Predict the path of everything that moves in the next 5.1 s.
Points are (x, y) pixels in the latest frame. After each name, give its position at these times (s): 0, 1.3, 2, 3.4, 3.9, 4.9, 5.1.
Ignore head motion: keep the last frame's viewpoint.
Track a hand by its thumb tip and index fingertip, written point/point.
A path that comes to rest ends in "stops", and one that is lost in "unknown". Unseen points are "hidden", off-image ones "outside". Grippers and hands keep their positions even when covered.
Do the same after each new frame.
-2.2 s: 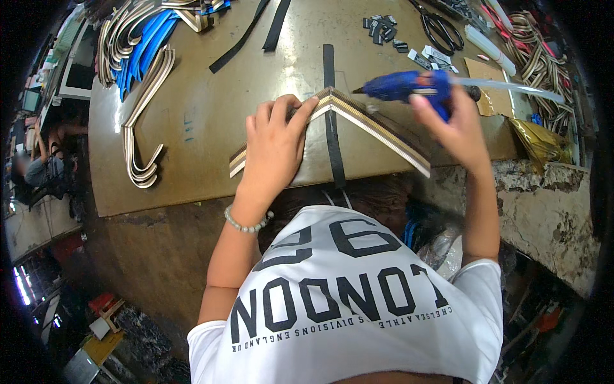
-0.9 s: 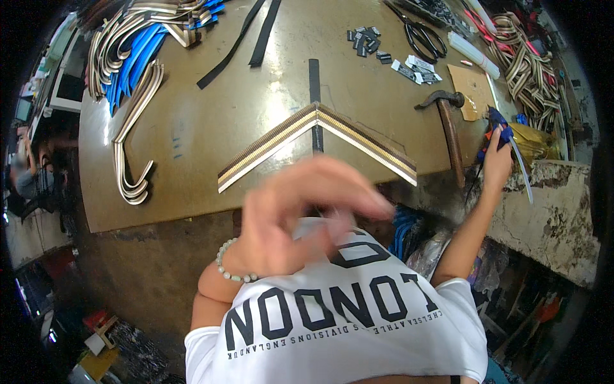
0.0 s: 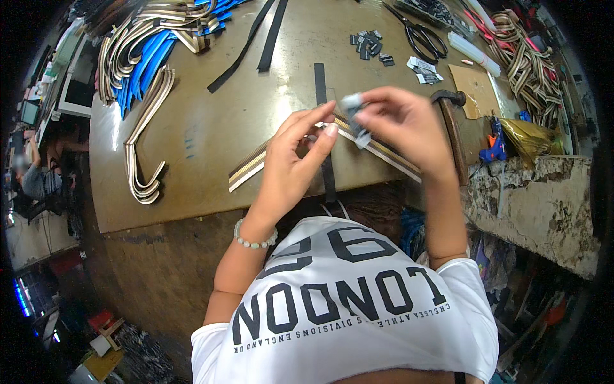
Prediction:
V-shaped striped strap: (323, 117) (323, 117) (323, 117) (323, 117) (323, 118) (314, 129) (310, 129)
black webbing strip: (325, 158) (325, 158) (325, 158) (319, 141) (320, 102) (300, 105) (300, 105)
bunch of small labels: (356, 121) (295, 155) (288, 160) (296, 127) hidden hidden hidden
small white and black label: hidden (331, 151) (325, 150) (316, 116) (310, 121) (294, 133) (294, 133)
wooden-handled claw hammer: (453, 130) (453, 130) (453, 130) (453, 130) (453, 130) (453, 114) (334, 142)
left hand: (333, 132)/(333, 117) (327, 153)/(316, 143) (319, 155)/(317, 151) (313, 123)/(307, 121) (312, 124)/(307, 120) (291, 126)/(294, 111) (282, 125)/(285, 108)
right hand: (362, 112)/(359, 100) (334, 153)/(324, 139) (335, 156)/(328, 150) (334, 150)/(341, 136) (321, 104)/(319, 101) (443, 125)/(445, 131) (341, 143)/(357, 151)

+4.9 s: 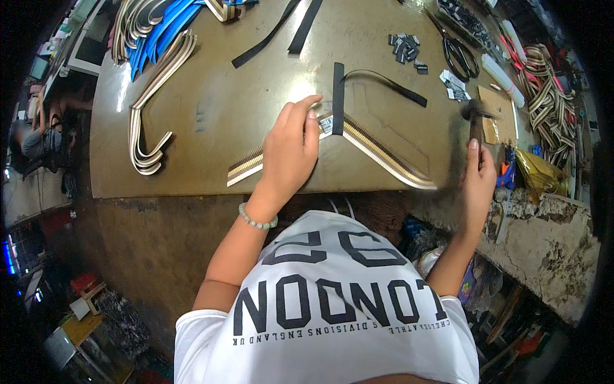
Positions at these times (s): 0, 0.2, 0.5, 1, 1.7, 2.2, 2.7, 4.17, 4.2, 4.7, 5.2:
blue hot glue gun: (507, 169) (507, 169) (507, 169) (507, 169) (507, 169) (507, 169) (507, 169) (529, 126) (528, 118) (377, 92) (368, 72)
V-shaped striped strap: (338, 123) (333, 123) (336, 122) (355, 128) hidden hidden hidden hidden hidden hidden hidden
black webbing strip: (339, 104) (339, 104) (339, 104) (361, 105) hidden hidden hidden hidden hidden hidden hidden
bunch of small labels: hidden hidden hidden (308, 118) hidden hidden hidden (287, 162) stops
small white and black label: (326, 124) (326, 124) (326, 124) (343, 129) hidden hidden hidden hidden hidden hidden hidden
wooden-handled claw hammer: (476, 136) (358, 141) (376, 146) (480, 134) (463, 131) stops
black webbing strip: (274, 32) (274, 32) (274, 32) (274, 32) (274, 32) (324, 82) (321, 101) (324, 107) (323, 107) (326, 105) (325, 100)
left hand: (315, 115)/(320, 100) (305, 113)/(311, 96) (308, 114)/(316, 101) (330, 131)/(325, 119) (244, 40)/(228, 37) (316, 153)/(308, 157) (326, 176)/(315, 175) (319, 178)/(320, 154) (320, 179)/(320, 155) stops
right hand: (464, 144)/(463, 150) (364, 143)/(377, 154) (369, 159)/(382, 161) (475, 136)/(478, 145) (459, 136)/(472, 140) (329, 100)/(307, 113) (315, 26)/(318, 17) (522, 125)/(528, 127) (516, 121)/(522, 120) (381, 102)/(391, 87) (369, 83)/(376, 68)

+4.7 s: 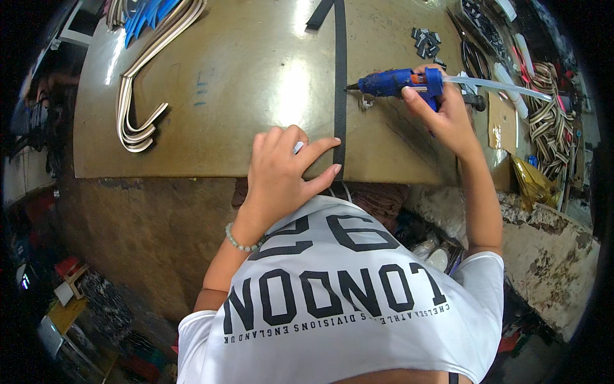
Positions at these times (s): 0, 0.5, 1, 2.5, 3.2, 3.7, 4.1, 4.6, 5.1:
blue hot glue gun: (405, 84) (398, 62) (517, 96) (517, 148) (517, 148) (517, 148) (517, 148) (517, 148) (520, 140)
bunch of small labels: (298, 147) (299, 146) hidden hidden (311, 67) hidden hidden hidden hidden
black webbing strip: (341, 88) (340, 84) (340, 64) stops
V-shaped striped strap: hidden hidden hidden outside (338, 78) stops
left hand: (331, 169)/(333, 144) (333, 168)/(334, 143) (318, 155)/(312, 116) (165, 19)/(158, 3) (329, 76)/(316, 71) (330, 78)/(316, 73) (279, 110)/(264, 101) (317, 94)/(333, 77) (321, 89)/(322, 73)
right hand: (403, 94)/(411, 80) (394, 73)/(399, 59) (506, 103)/(506, 101) (475, 94)/(487, 60) (350, 83)/(356, 73) (350, 84)/(350, 72) (352, 93)/(340, 77) (384, 142)/(381, 122) (512, 130)/(518, 138)

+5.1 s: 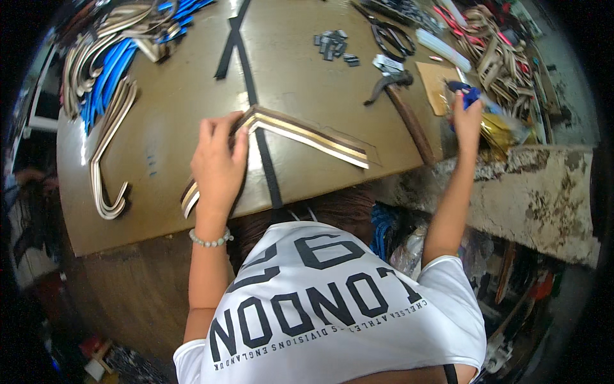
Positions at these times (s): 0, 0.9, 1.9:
blue hot glue gun: (466, 94) (292, 94) (460, 105)
right hand: (456, 88)/(467, 93) (295, 107)/(310, 85) (379, 67)/(378, 58)

